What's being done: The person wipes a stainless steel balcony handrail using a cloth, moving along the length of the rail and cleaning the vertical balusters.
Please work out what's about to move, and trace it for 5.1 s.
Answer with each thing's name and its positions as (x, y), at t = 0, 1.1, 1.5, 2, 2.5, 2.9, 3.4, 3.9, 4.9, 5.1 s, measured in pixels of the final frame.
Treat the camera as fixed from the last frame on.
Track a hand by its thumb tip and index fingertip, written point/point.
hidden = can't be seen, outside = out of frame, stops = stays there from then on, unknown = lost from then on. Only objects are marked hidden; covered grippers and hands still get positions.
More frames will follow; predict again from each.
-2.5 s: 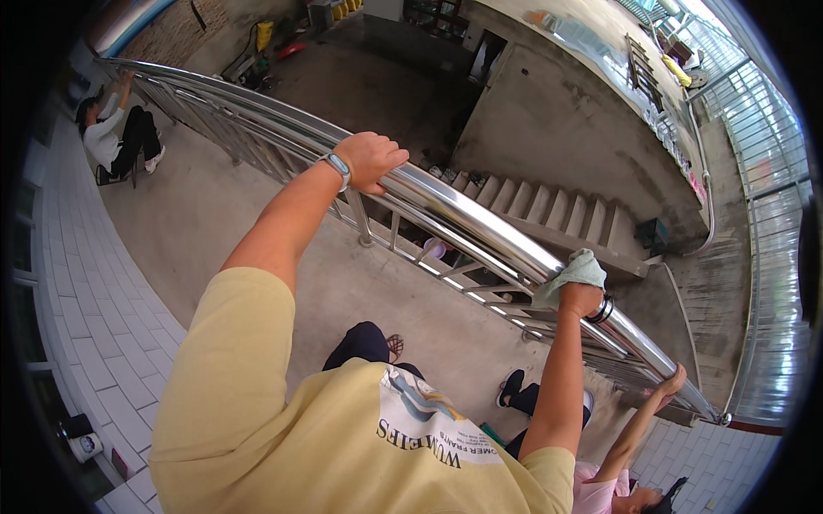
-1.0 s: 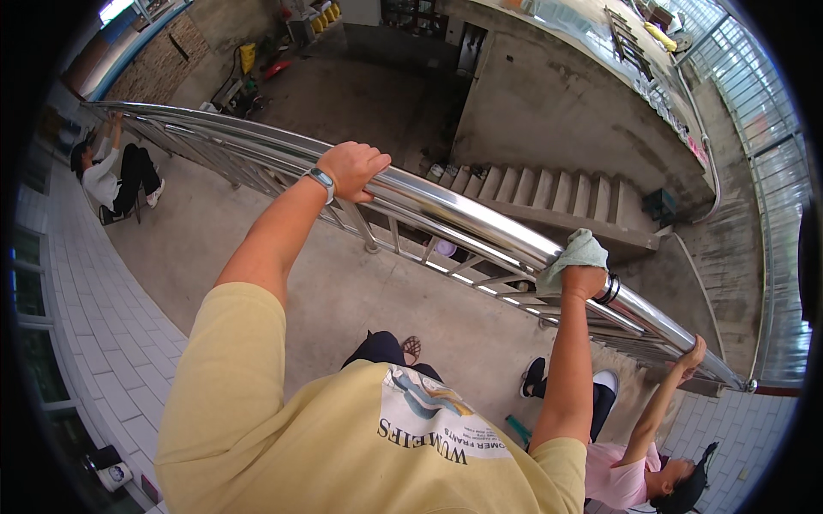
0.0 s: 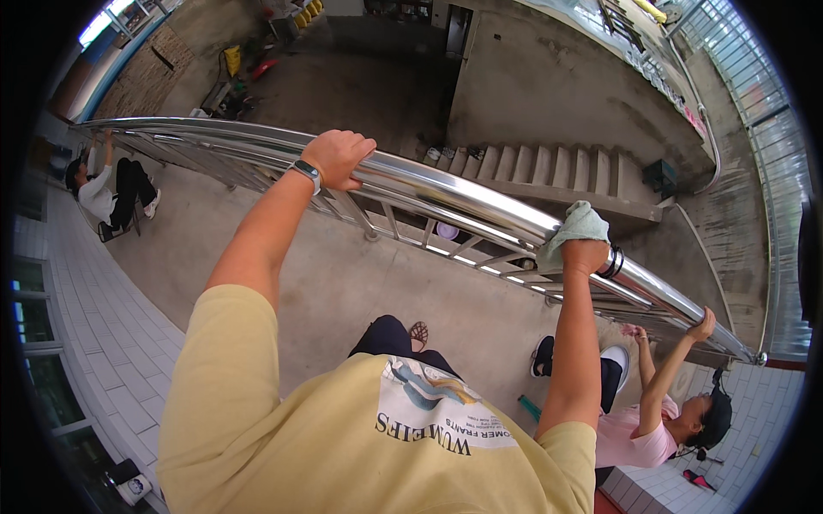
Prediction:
light green cloth: (576, 227) (573, 223) (575, 225) (578, 233) (574, 232) (557, 225) (522, 196) (480, 168) (437, 157) (442, 158)
left hand: (361, 174)/(371, 147) (353, 168)/(373, 137) (355, 167)/(374, 137) (356, 167)/(377, 137) (356, 168)/(377, 137) (358, 170)/(379, 138) (351, 163)/(373, 133) (366, 157)/(383, 128) (375, 171)/(387, 145) (378, 170)/(391, 143)
right hand: (576, 208)/(579, 218) (573, 209)/(581, 216) (577, 211)/(582, 217) (575, 219)/(582, 215) (574, 219)/(583, 216) (558, 209)/(559, 210) (519, 194)/(521, 194) (463, 174)/(473, 169) (429, 163)/(439, 161) (425, 164)/(439, 155)

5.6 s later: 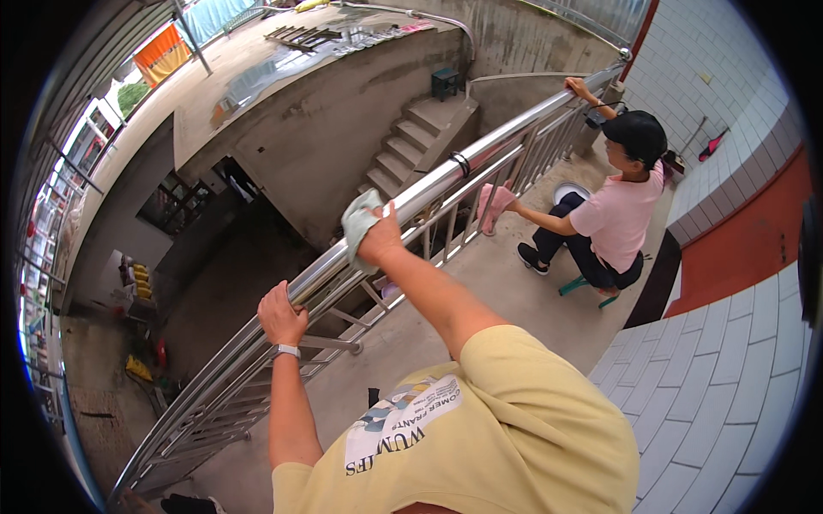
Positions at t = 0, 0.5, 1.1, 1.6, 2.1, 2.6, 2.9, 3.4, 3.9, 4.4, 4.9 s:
light green cloth: (361, 222) (383, 217) (370, 220) (368, 217) (370, 216) (390, 216) (391, 215) (394, 210) (398, 203) (417, 198) (408, 202)
left hand: (303, 306)/(287, 281) (392, 415)/(381, 406) (385, 433)/(376, 428) (372, 426)/(365, 422) (371, 441)/(365, 437) (409, 456)/(403, 453) (421, 446)/(415, 445) (449, 453)/(442, 448) (440, 461)/(428, 458) (421, 486)/(418, 480) (273, 454)/(264, 447)
right hand: (356, 234)/(356, 217) (375, 203)/(381, 203) (371, 210)/(374, 212) (372, 210)/(374, 210) (374, 212)/(376, 214) (380, 204)/(384, 204) (378, 199)/(387, 202) (378, 196)/(392, 197) (384, 192)/(398, 189) (394, 183)/(408, 181) (394, 190)/(401, 186)

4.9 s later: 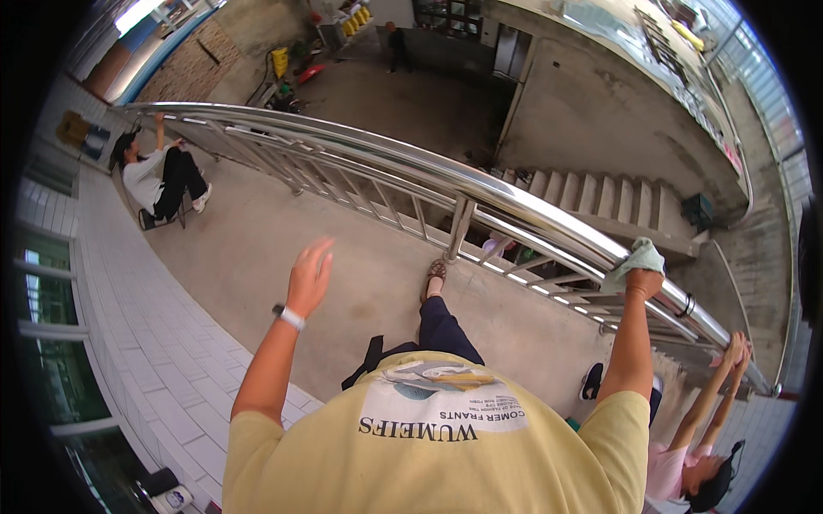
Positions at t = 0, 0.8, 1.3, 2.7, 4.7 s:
left hand: (330, 256)/(331, 242) (404, 141)/(403, 144) (398, 140)/(398, 142) (386, 136)/(390, 134) (397, 145)/(400, 145)
right hand: (641, 245)/(643, 249) (635, 249)/(636, 251) (629, 243)/(631, 244) (628, 249)/(631, 247) (625, 263)/(633, 256)

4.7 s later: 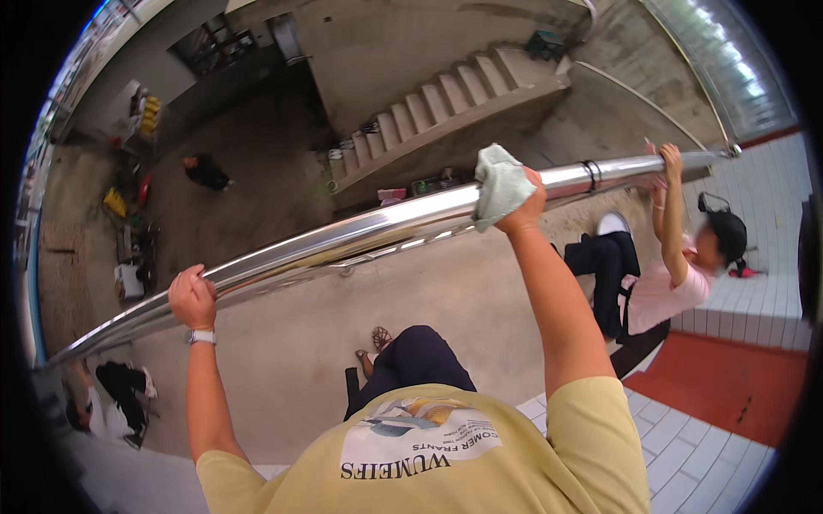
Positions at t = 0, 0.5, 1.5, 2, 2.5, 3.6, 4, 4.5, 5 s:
light green cloth: (500, 185) (509, 182) (488, 177) (480, 232) (327, 443) (222, 429) (226, 418) (229, 433) (265, 444)
left hand: (195, 273)/(200, 266) (196, 271)/(203, 266) (386, 363)/(366, 352) (370, 388)/(364, 382) (376, 459)/(375, 457) (308, 468)/(309, 463) (289, 463)/(293, 461) (229, 466)/(234, 465) (231, 459)/(231, 454)
right hand: (487, 184)/(491, 170) (493, 182)/(496, 164) (482, 170)/(482, 162) (460, 213)/(457, 215) (323, 449)/(319, 444) (218, 434)/(222, 431) (217, 419)/(221, 416) (218, 419)/(222, 420) (258, 428)/(261, 428)

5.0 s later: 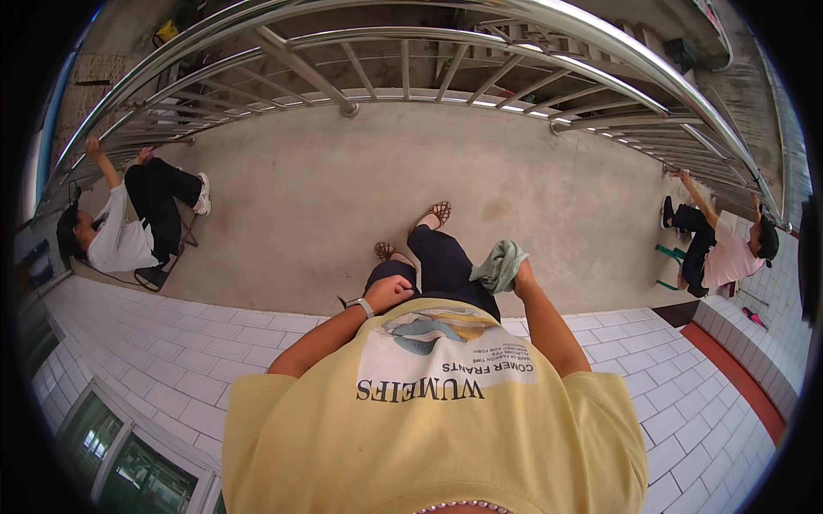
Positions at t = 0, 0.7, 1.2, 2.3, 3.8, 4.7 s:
light green cloth: (499, 266) (465, 245) (416, 187) (449, 121) (417, 84) (412, 102)
left hand: (413, 291)/(408, 284) (426, 319)/(425, 320) (367, 170)/(368, 171) (354, 77)/(342, 72) (378, 63)/(373, 78) (369, 64)/(370, 73)
right hand: (505, 241)/(497, 244) (468, 228)/(463, 231) (421, 178)/(418, 176) (467, 106)/(459, 102) (406, 75)/(414, 68) (407, 92)/(409, 89)

